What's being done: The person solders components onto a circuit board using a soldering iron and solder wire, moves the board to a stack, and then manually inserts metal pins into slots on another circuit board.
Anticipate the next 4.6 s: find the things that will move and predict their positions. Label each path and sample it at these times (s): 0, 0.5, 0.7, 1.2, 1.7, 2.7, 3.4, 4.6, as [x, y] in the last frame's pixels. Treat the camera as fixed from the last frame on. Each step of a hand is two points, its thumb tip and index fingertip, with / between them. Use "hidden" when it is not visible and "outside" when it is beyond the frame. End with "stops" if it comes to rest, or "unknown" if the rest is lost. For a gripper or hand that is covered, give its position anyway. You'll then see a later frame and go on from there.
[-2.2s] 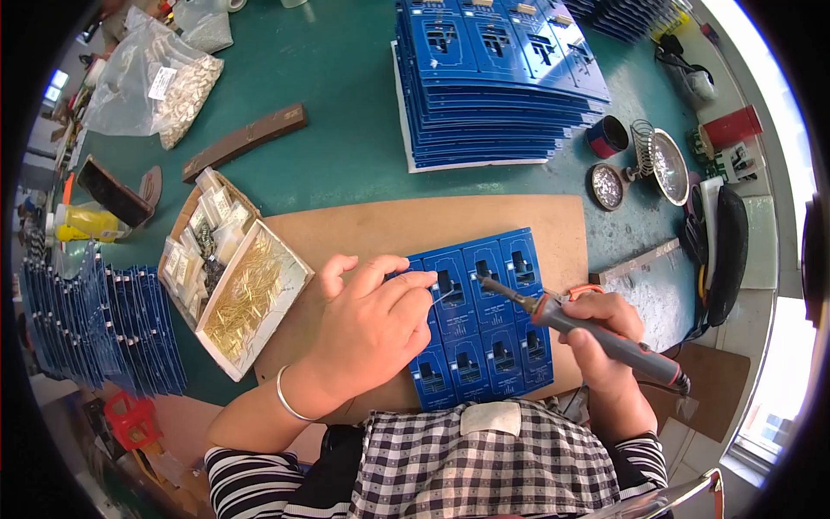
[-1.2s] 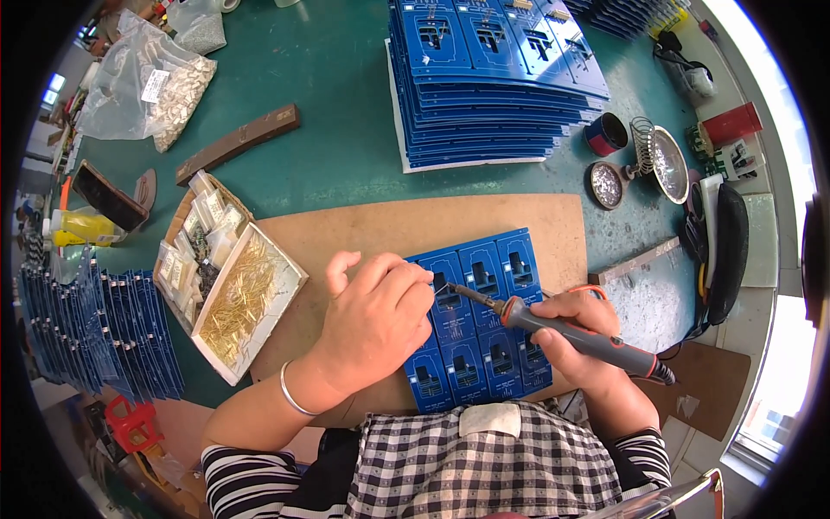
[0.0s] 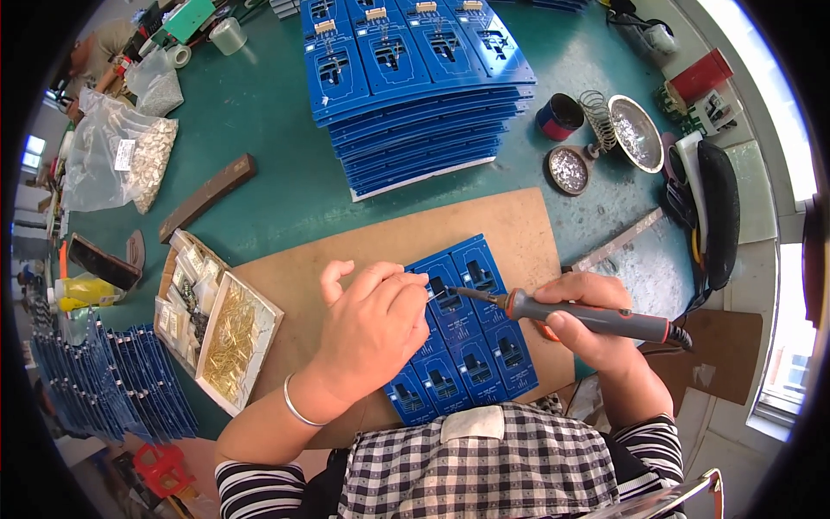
gray and orange soldering iron: [571, 315] [562, 314] [562, 314] [606, 298] [568, 318] [607, 301] [592, 301] [584, 349]
thin silver solder wire: [434, 296] [435, 294] [437, 294] [431, 280] [436, 297] [469, 283] [468, 276] [476, 288]
left hand: [411, 304]/[417, 301] [413, 300]/[418, 300] [415, 304]/[419, 303] [404, 289]/[409, 290] [412, 303]/[417, 306] [451, 291]/[457, 285] [448, 287]/[454, 278] [453, 291]/[464, 285]
right hand: [544, 323]/[539, 297] [539, 322]/[537, 298] [536, 325]/[532, 300] [593, 297]/[586, 281] [543, 324]/[540, 304] [590, 302]/[587, 280] [567, 306]/[563, 283] [568, 360]/[563, 336]

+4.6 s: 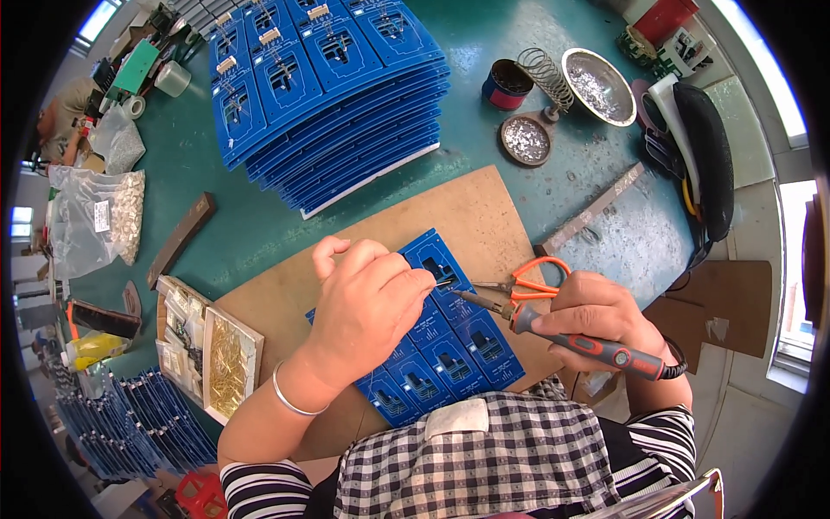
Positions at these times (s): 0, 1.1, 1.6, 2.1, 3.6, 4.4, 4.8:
gray and orange soldering iron: [565, 335] [561, 325] [561, 324] [517, 340] [527, 350] [496, 371] [492, 367]
thin silver solder wire: [440, 284] [444, 289] [440, 290] [494, 372] [412, 309] [370, 328] [379, 329]
left hand: [417, 290]/[425, 284] [416, 298]/[429, 290] [415, 296]/[427, 291] [482, 378]/[476, 368] [391, 320]/[397, 314] [355, 333]/[350, 335] [364, 336]/[361, 335]
right hand: [550, 348]/[537, 325] [551, 345]/[529, 320] [550, 344]/[529, 317] [491, 383]/[495, 372] [515, 370]/[498, 340] [490, 389]/[469, 364] [487, 387]/[466, 362]

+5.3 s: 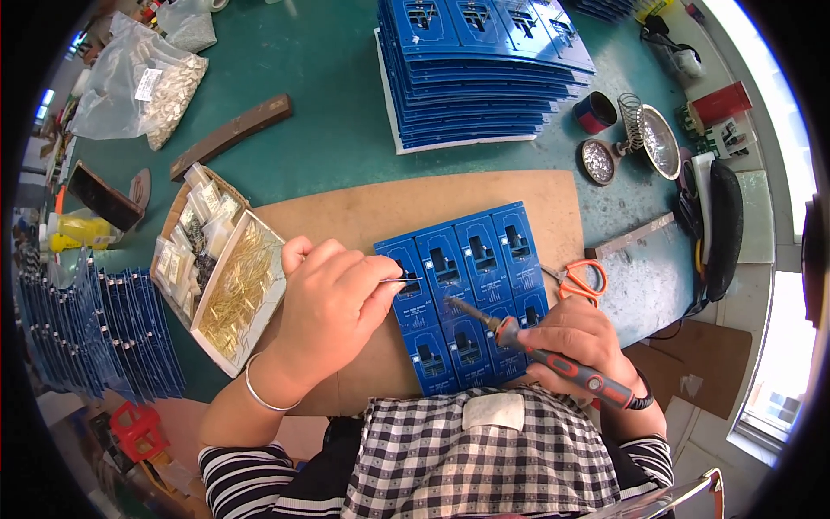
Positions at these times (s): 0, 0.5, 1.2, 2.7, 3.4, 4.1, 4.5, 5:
gray and orange soldering iron: [543, 352] [516, 351] [515, 350] [564, 362] [548, 397] [537, 388] [536, 389] [562, 376]
thin silver solder wire: [401, 280] [400, 295] [400, 288] [387, 322] [419, 358] [423, 355] [426, 354] [411, 354]
left hand: [390, 285]/[391, 283] [379, 296]/[379, 296] [372, 294]/[372, 291] [370, 332]/[363, 324] [404, 364]/[401, 370] [406, 360]/[404, 368] [409, 361]/[408, 366] [397, 366]/[397, 364]
right hand: [527, 368]/[522, 337] [502, 372]/[495, 337] [504, 371]/[495, 336] [557, 386]/[553, 347] [529, 403]/[535, 376] [518, 398]/[525, 373] [518, 397]/[526, 372] [560, 385]/[561, 359]

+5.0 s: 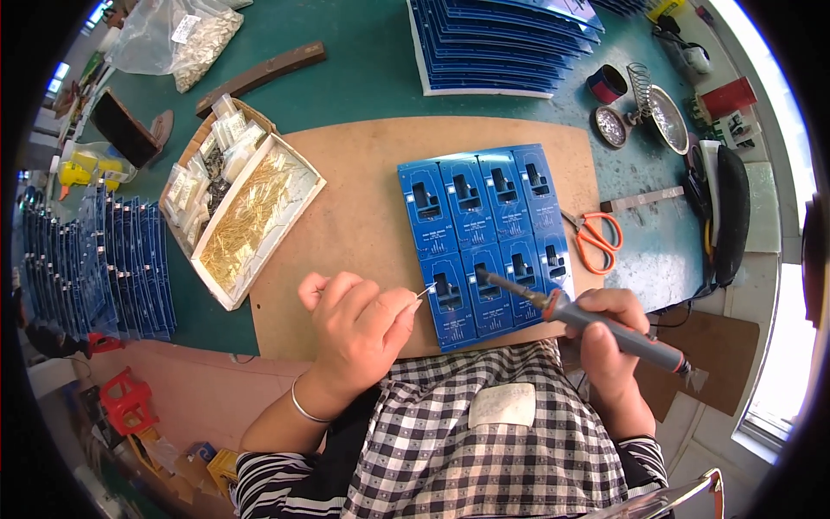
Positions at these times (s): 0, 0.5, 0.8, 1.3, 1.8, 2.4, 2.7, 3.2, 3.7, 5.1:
gray and orange soldering iron: [584, 320] [597, 321] [589, 319] [588, 320] [586, 324] [590, 322] [589, 322] [634, 315] [614, 316] [635, 312]
thin silver solder wire: [424, 292] [469, 286] [470, 286] [477, 294] [476, 287] [473, 282] [473, 280] [481, 277] hidden [533, 268]
left hand: [407, 307]/[409, 299] [444, 295]/[453, 295] [446, 295]/[455, 294] [457, 300]/[460, 297] [456, 297]/[458, 296] [450, 295]/[459, 289] [450, 294]/[459, 288] [461, 288]/[471, 282] unknown
right hand: [582, 329]/[581, 305] [583, 328]/[582, 301] [572, 326]/[571, 302] [570, 328]/[570, 304] [573, 330]/[572, 305] [567, 333]/[573, 306] [567, 334]/[571, 305] [618, 318]/[621, 297] [596, 322]/[600, 300] [617, 316]/[621, 294]

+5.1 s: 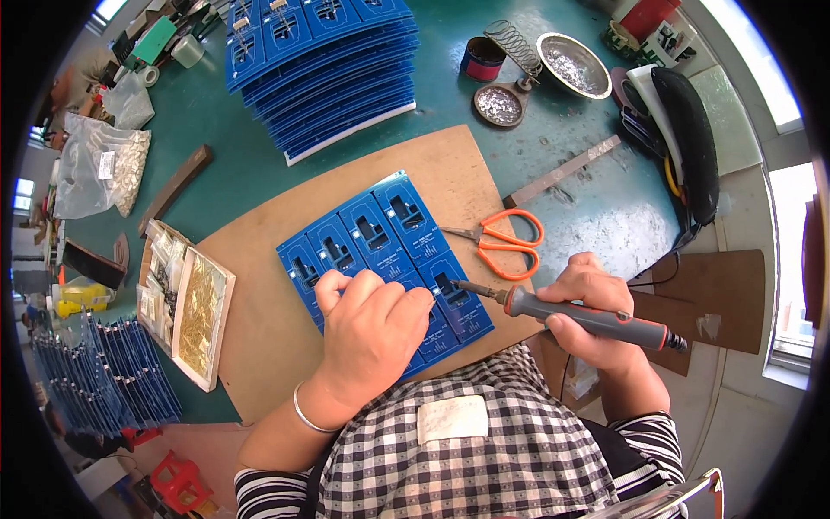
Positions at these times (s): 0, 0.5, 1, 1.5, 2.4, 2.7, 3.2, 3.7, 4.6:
gray and orange soldering iron: [568, 314] [573, 311] [569, 309] [580, 301] [593, 346] [569, 352] [579, 351] [575, 352] [564, 344]
thin silver solder wire: [437, 297] [442, 295] [446, 286] [445, 297] [443, 319] [441, 313] [450, 311] stops
left hand: [418, 304]/[421, 303] [429, 301]/[433, 292] [431, 296]/[434, 288] [432, 302]/[434, 293] [420, 327]/[423, 329] [415, 318]/[421, 317] [430, 319]/[424, 312] [425, 323]/[426, 310] [428, 312]/[441, 301]
right hand: [545, 325]/[545, 299] [550, 324]/[550, 298] [546, 323]/[544, 297] [567, 328]/[565, 286] [584, 364]/[572, 328] [555, 368]/[546, 341] [564, 370]/[557, 343] [564, 371]/[555, 345] [553, 362]/[539, 338]

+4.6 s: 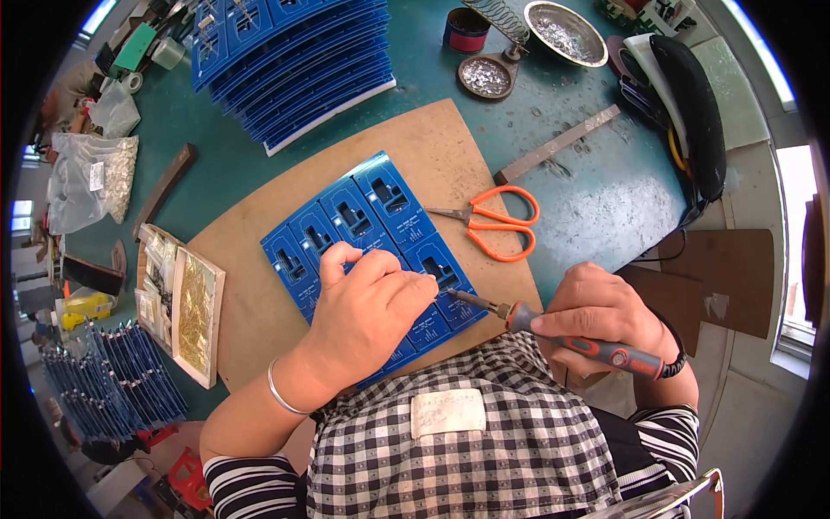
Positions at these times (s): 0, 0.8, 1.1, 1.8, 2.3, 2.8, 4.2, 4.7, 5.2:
gray and orange soldering iron: [562, 331] [577, 335] [563, 346] [527, 350] [524, 356] [489, 370] [488, 384] [451, 390] [449, 393]
thin silver solder wire: [440, 291] [434, 296] [407, 312] [410, 309] [389, 316] [363, 331] [329, 335] [337, 349] [348, 346]
left hand: [419, 299]/[430, 287] [417, 298]/[428, 285] [395, 314]/[395, 306] [396, 314]/[396, 306] [373, 323]/[369, 320] [347, 334]/[345, 333] [327, 338]/[319, 336] [327, 350]/[320, 352] [340, 347]/[334, 344]
right hand: [552, 349]/[534, 325] [566, 356]/[550, 328] [555, 371]/[542, 340] [522, 366]/[499, 346] [518, 372]/[496, 350] [486, 389]/[463, 368] [481, 399]/[456, 375] [448, 404]/[420, 384] [448, 405]/[418, 386]

